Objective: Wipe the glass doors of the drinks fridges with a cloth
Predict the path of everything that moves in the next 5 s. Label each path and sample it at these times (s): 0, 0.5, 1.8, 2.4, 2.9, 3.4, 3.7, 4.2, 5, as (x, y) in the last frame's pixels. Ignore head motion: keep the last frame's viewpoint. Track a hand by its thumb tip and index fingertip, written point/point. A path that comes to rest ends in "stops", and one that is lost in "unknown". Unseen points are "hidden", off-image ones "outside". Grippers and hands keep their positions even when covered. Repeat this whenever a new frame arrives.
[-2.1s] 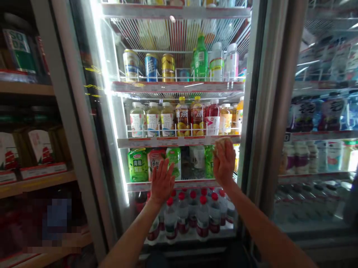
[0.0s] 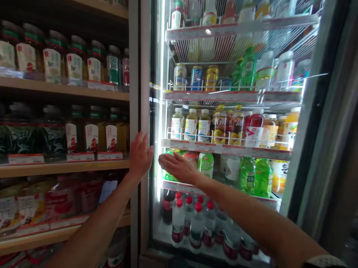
small pale wiping cloth: (164, 159) (200, 131) (267, 140) (310, 125) (315, 98) (301, 84) (293, 76) (277, 63) (177, 84)
left hand: (152, 146)/(148, 134) (178, 142)/(174, 128) (208, 136)/(205, 121) (208, 136)/(205, 121) (202, 120)/(198, 106) (201, 110)/(195, 97) (198, 98)/(194, 85) (186, 94)/(181, 82) (157, 107)/(156, 96)
right hand: (169, 163)/(159, 158) (199, 144)/(192, 135) (270, 152)/(270, 138) (289, 137)/(299, 120) (292, 111)/(298, 93) unknown

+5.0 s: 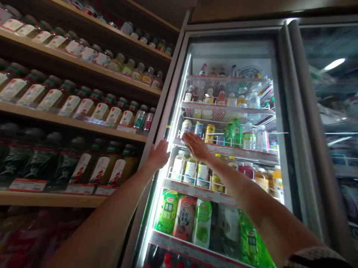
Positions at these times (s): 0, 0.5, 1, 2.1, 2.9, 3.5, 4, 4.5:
small pale wiping cloth: (187, 138) (161, 153) (177, 173) (231, 157) (257, 163) (280, 175) (290, 191) (283, 222)
left hand: (168, 152)/(169, 143) (153, 151)/(153, 142) (164, 157)/(163, 147) (206, 168)/(200, 156) (206, 168)/(201, 156) (206, 169)/(201, 156) (206, 173)/(201, 159) (207, 186)/(203, 170)
right hand: (189, 143)/(183, 135) (164, 161)/(156, 156) (184, 178)/(174, 171) (232, 172)/(225, 158) (256, 176)/(252, 161) (276, 186)/(278, 172) (286, 201)/(289, 186) (281, 230)/(283, 215)

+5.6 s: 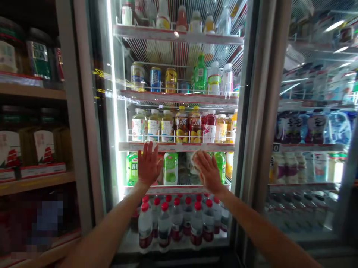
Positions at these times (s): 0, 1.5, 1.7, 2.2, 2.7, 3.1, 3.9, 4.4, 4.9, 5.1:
small pale wiping cloth: (198, 159) (166, 160) (159, 179) (135, 162) (113, 163) (128, 191) (179, 183) (202, 173) (212, 183) (220, 172)
left hand: (162, 159)/(158, 144) (151, 183)/(153, 171) (139, 186)/(142, 174) (111, 193)/(110, 178) (99, 200)/(98, 183) (107, 204)/(107, 187) (163, 201)/(165, 185) (182, 199)/(186, 184) (195, 195)/(198, 180) (197, 193)/(200, 177)
right hand: (200, 171)/(192, 160) (169, 174)/(160, 164) (164, 187)/(153, 181) (139, 178)/(127, 170) (118, 178)/(106, 172) (135, 208)/(123, 203) (184, 198)/(172, 191) (204, 190)/(197, 180) (211, 191)/(207, 179) (217, 184)/(217, 173)

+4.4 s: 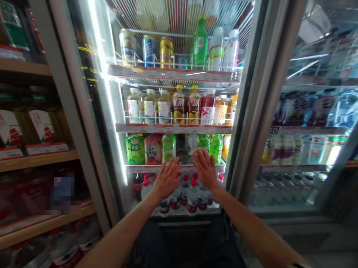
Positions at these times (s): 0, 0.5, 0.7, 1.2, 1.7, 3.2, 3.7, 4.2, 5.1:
small pale wiping cloth: (197, 154) (206, 163) (215, 153) (233, 146) (231, 136) (205, 124) (188, 127) (203, 117) (183, 119)
left hand: (178, 176)/(182, 163) (190, 173)/(194, 160) (192, 171)/(195, 158) (191, 162)/(193, 147) (186, 152)/(186, 137) (168, 144)/(165, 130) (167, 144)/(164, 129) (164, 144)/(162, 130) (186, 129)/(186, 118)
right hand: (199, 169)/(192, 160) (206, 170)/(202, 159) (212, 164)/(211, 154) (225, 158)/(231, 147) (224, 146)/(227, 134) (200, 136)/(198, 123) (189, 136)/(183, 124) (197, 132)/(196, 117) (209, 131)/(214, 117)

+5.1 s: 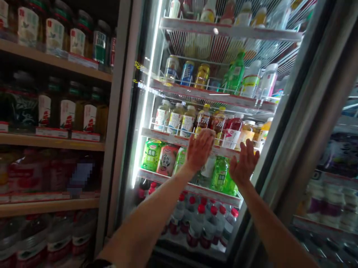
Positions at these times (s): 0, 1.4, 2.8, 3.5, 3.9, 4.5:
small pale wiping cloth: (207, 137) (187, 139) (207, 142) (175, 128) (186, 136) (184, 133)
left hand: (208, 147)/(210, 137) (186, 148)/(189, 136) (204, 150)/(208, 139) (187, 139)/(186, 126) (195, 147)/(196, 135) (193, 145)/(192, 132)
right hand: (232, 155)/(241, 142) (228, 155)/(232, 141) stops

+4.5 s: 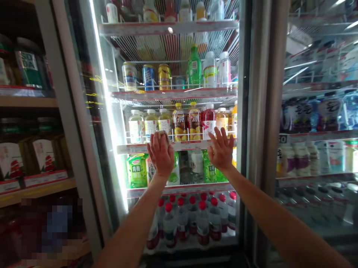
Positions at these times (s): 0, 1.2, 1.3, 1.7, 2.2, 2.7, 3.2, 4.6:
small pale wiping cloth: (161, 139) (175, 151) (152, 150) (157, 148) (163, 153) (159, 148) (167, 151) (183, 138)
left hand: (173, 148)/(168, 135) (175, 159)/(176, 149) (162, 157)/(159, 146) (165, 157)/(163, 146) (165, 162)/(165, 151) (162, 157)/(160, 146) (168, 159)/(169, 148) (182, 146)/(184, 135)

